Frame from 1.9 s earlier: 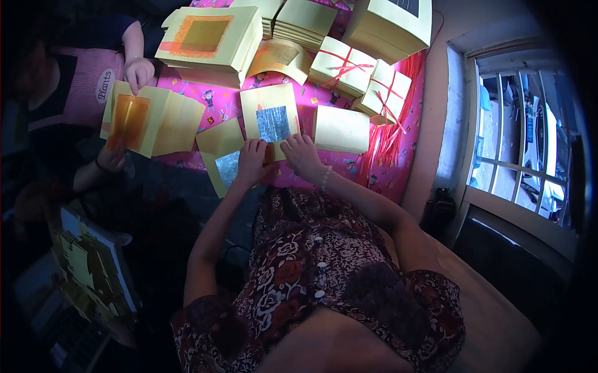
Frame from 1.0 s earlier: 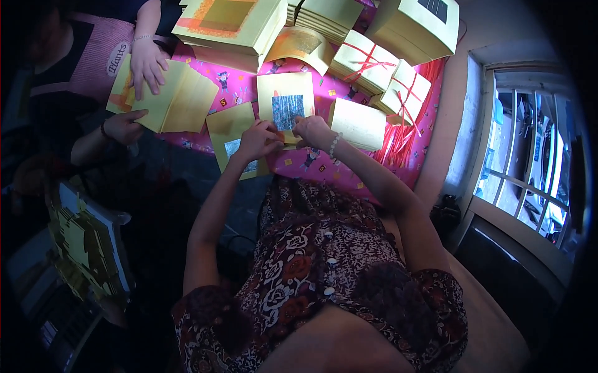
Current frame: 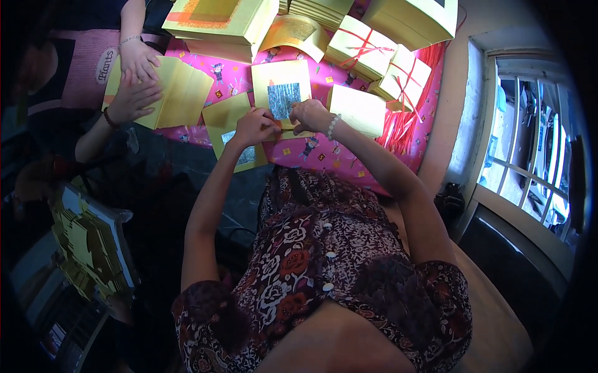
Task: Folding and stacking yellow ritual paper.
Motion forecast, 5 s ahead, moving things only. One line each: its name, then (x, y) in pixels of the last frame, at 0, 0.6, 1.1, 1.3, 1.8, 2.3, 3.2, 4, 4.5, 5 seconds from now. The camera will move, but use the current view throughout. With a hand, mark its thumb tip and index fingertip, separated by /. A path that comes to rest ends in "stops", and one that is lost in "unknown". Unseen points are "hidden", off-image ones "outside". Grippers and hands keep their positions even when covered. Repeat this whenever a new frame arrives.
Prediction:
yellow paper with silver foil square: (282, 98) (280, 88) stops
left hand: (278, 131)/(276, 129) (265, 106)/(259, 101) (264, 98)/(254, 96) (265, 96)/(255, 87) (265, 96)/(257, 83) (266, 96)/(258, 82) (282, 99)/(276, 89) (280, 100)/(274, 92) (268, 106)/(263, 104) (261, 106)/(262, 106)
right hand: (297, 135)/(296, 124) (303, 113)/(304, 104) (303, 82)/(312, 81) (303, 80)/(312, 82) (303, 81)/(312, 84) (303, 80)/(314, 84) (301, 78)/(314, 80) (295, 105)/(296, 100) stops

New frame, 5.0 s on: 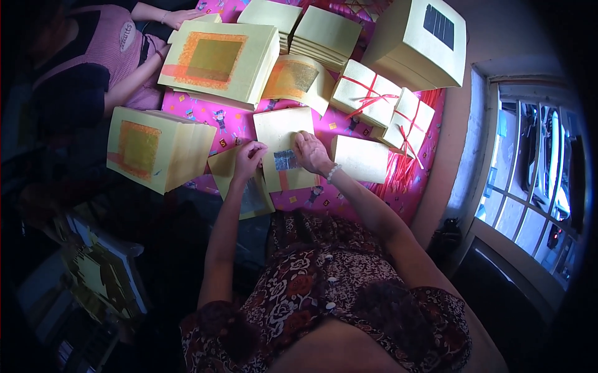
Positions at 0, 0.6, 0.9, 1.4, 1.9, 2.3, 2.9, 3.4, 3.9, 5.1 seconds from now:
yellow paper with silver foil square: (283, 129) (282, 126) (282, 127) (338, 158) (355, 157) (355, 157) (357, 156) (363, 157) stops
yellow paper with silver foil square: (288, 166) (288, 166) (288, 166) (288, 166) (288, 166) (288, 166) (288, 166) (288, 154) (286, 151) (284, 144)
left hand: (265, 151)/(265, 150) (259, 142)/(254, 145) (257, 138)/(251, 139) (305, 166)/(301, 154) (328, 161)/(323, 150) (328, 161)/(324, 151) (330, 164)/(323, 154) (283, 188)/(280, 173) (280, 181)/(279, 178) (274, 167)/(269, 158)
right hand: (296, 146)/(298, 143) (289, 151)/(285, 145) (285, 148)/(286, 142) (362, 163)/(368, 153) (374, 164)/(380, 157) (373, 164)/(379, 156) (378, 160)/(384, 155) (305, 187)/(303, 173) (303, 181)/(303, 171) (299, 162)/(298, 156)

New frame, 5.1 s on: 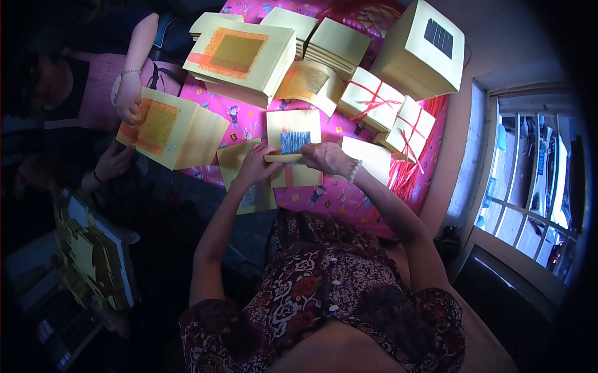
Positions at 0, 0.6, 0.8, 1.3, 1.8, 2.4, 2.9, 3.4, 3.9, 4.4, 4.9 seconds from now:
left hand: (281, 163)/(277, 155) (278, 137)/(268, 135) (279, 135)/(266, 137) (279, 134)/(265, 138) (282, 133)/(275, 129) (293, 138)/(283, 131) (294, 138)/(284, 132) (290, 143)/(283, 132) (277, 147)/(274, 134) (272, 148)/(272, 136) (273, 149)/(273, 152)
right hand: (305, 160)/(305, 155) (314, 130)/(320, 127) (313, 131)/(321, 127) (314, 129)/(322, 128) (314, 128)/(322, 128) (312, 128)/(321, 129) (308, 138)/(312, 133) (308, 148)/(308, 143) (309, 150)/(307, 143) (305, 147)/(305, 141) (292, 145)/(301, 134)

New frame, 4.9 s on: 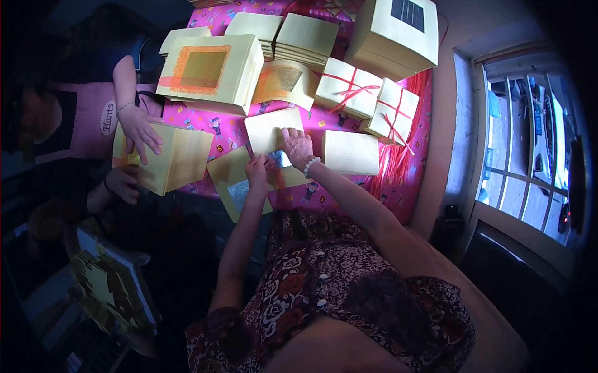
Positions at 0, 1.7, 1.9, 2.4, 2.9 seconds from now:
yellow paper with silver foil square: (274, 131) (347, 150) stops
left hand: (261, 153)/(262, 156) (329, 161)/(319, 147) (329, 162)/(318, 150) (329, 163)/(319, 154) (316, 157)/(309, 149)
right hand: (280, 146)/(286, 134) (367, 155)/(375, 148) (367, 154)/(373, 148) (365, 156)/(371, 149) (369, 151)/(373, 148)

